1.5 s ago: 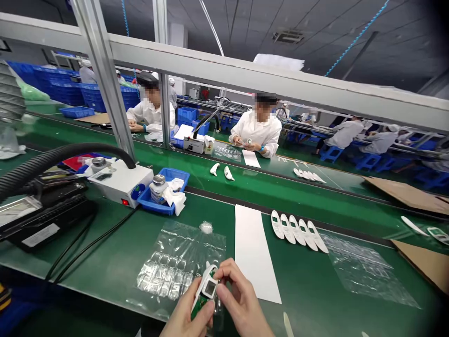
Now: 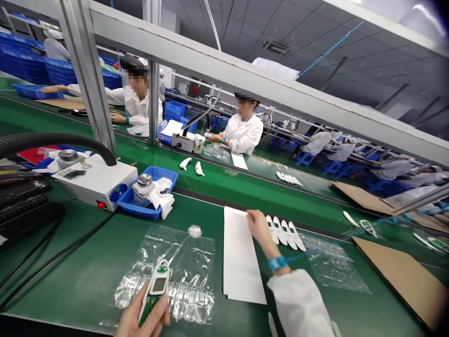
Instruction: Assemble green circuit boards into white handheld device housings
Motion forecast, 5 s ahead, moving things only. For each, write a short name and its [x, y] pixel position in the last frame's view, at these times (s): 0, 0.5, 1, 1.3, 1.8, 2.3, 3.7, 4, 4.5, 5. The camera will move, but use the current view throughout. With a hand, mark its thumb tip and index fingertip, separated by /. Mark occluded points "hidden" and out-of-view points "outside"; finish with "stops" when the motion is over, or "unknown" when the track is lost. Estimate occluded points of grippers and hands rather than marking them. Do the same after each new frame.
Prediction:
white front cover with display window: [272, 230] [259, 227] outside outside outside outside outside outside outside outside
right hand: [244, 216]/[243, 213] [253, 210]/[252, 209] [169, 281]/[165, 284] [170, 267]/[170, 277] [163, 281]/[164, 294] [151, 293]/[152, 310] outside outside outside outside

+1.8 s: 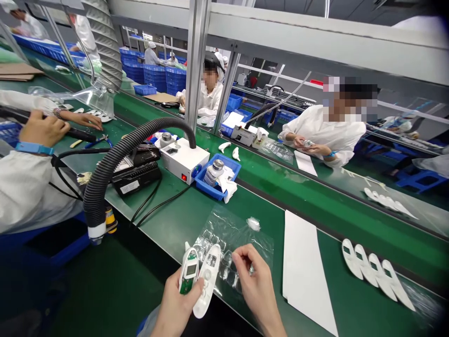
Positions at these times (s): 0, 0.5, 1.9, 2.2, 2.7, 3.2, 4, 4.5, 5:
white housing with green circuit board: [189, 271] [194, 273] [97, 268] [54, 288] [65, 281] [90, 265] [117, 289] [126, 286] [150, 278]
white front cover with display window: [207, 281] [213, 283] [143, 276] [68, 277] [71, 274] [110, 278] [139, 310] [148, 307] [157, 292]
left hand: [205, 274]/[200, 283] [211, 277]/[208, 279] [83, 252]/[105, 253] [45, 270]/[76, 272] [54, 264]/[82, 269] [83, 247]/[106, 256] [111, 264]/[136, 265] [122, 262]/[145, 265] [159, 272]/[164, 268]
right hand: [235, 253]/[234, 264] [225, 257]/[226, 271] [152, 253]/[144, 267] [87, 250]/[79, 271] [90, 251]/[87, 270] [124, 256]/[116, 276] [154, 292]/[138, 302] [163, 289]/[142, 300] [158, 301]/[163, 272]

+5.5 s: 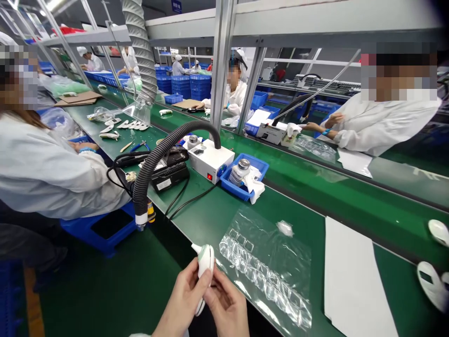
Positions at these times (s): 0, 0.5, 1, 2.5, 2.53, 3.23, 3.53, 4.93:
white housing with green circuit board: [203, 271] [275, 321] outside outside outside outside outside [266, 145]
white front cover with display window: [210, 273] [252, 312] outside [337, 310] [337, 310] [328, 298] [329, 299] hidden
white housing with green circuit board: hidden outside outside outside outside outside outside [324, 176]
white front cover with display window: hidden [442, 226] [442, 226] [442, 226] [442, 226] [442, 226] [442, 226] [298, 178]
left hand: [213, 266]/[215, 258] [251, 303]/[251, 293] outside/[319, 321] [330, 277]/[342, 314] [330, 277]/[343, 314] [335, 284]/[333, 306] [327, 280]/[330, 302] unknown
right hand: [203, 287]/[207, 266] [262, 283]/[242, 267] [350, 324]/[319, 301] [354, 293]/[355, 309] [353, 292]/[354, 308] [346, 283]/[340, 289] [336, 277]/[323, 269] [305, 186]/[303, 185]

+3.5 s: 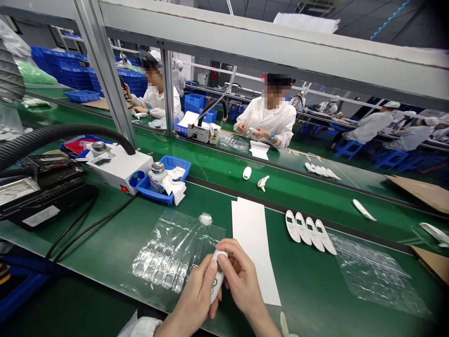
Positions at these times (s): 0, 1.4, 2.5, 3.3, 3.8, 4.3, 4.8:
white housing with green circuit board: [216, 275] [109, 152] stops
white housing with green circuit board: [263, 183] [228, 168] [147, 277] [113, 287] [105, 285] [90, 300] [81, 292]
white front cover with display window: [247, 173] [216, 170] [155, 310] [125, 302] [121, 300] [110, 307] [101, 295]
right hand: [221, 254]/[215, 250] [220, 178]/[219, 177] [193, 259]/[178, 270] [162, 283]/[162, 297] [180, 235]/[182, 243] [172, 246]/[171, 254] [169, 250]/[168, 258]

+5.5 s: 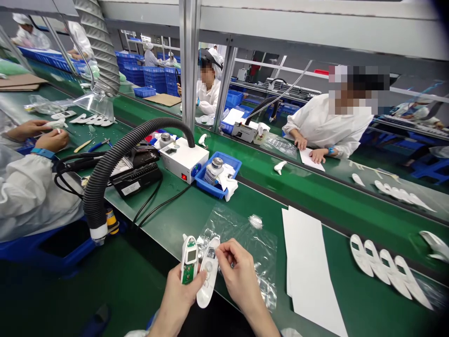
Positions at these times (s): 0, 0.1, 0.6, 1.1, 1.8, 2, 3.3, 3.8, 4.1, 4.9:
white housing with green circuit board: [189, 261] [188, 260] [188, 264] [175, 276] [67, 284] [87, 274] [141, 298] [145, 298] [149, 297] [191, 277]
white front cover with display window: [208, 272] [208, 271] [208, 273] [207, 269] [92, 267] [108, 264] [174, 313] [174, 314] [183, 310] [203, 301]
left hand: [210, 268]/[202, 273] [209, 267]/[202, 273] [208, 267]/[202, 274] [170, 266]/[188, 277] [58, 266]/[89, 266] [74, 258]/[101, 261] [139, 271]/[160, 272] [144, 269]/[163, 276] [149, 268]/[169, 279] [197, 280]/[198, 268]
right hand: [218, 248]/[219, 259] [218, 249]/[220, 259] [210, 256]/[217, 255] [205, 260]/[198, 259] [98, 244]/[93, 265] [107, 245]/[103, 264] [182, 301]/[166, 304] [183, 303]/[165, 316] unknown

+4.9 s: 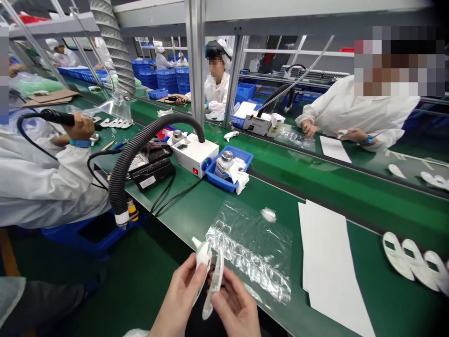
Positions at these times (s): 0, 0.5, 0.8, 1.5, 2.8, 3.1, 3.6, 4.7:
white housing with green circuit board: [202, 261] [216, 270] [221, 275] [285, 315] [308, 294] [295, 291] [288, 290] [284, 286]
white front cover with display window: [214, 284] [223, 274] [227, 278] [292, 322] [310, 295] [297, 292] [289, 291] [286, 287]
left hand: [207, 263]/[209, 254] [224, 267]/[222, 253] [228, 270]/[230, 259] [292, 323]/[276, 294] [302, 264]/[326, 309] [291, 264]/[306, 307] [284, 263]/[298, 305] [296, 276]/[294, 293]
right hand: [214, 291]/[217, 267] [219, 290]/[221, 266] [224, 293]/[224, 273] [309, 307]/[290, 289] [345, 283]/[348, 299] [307, 276]/[310, 292] [300, 271]/[302, 286] [295, 270]/[297, 281]

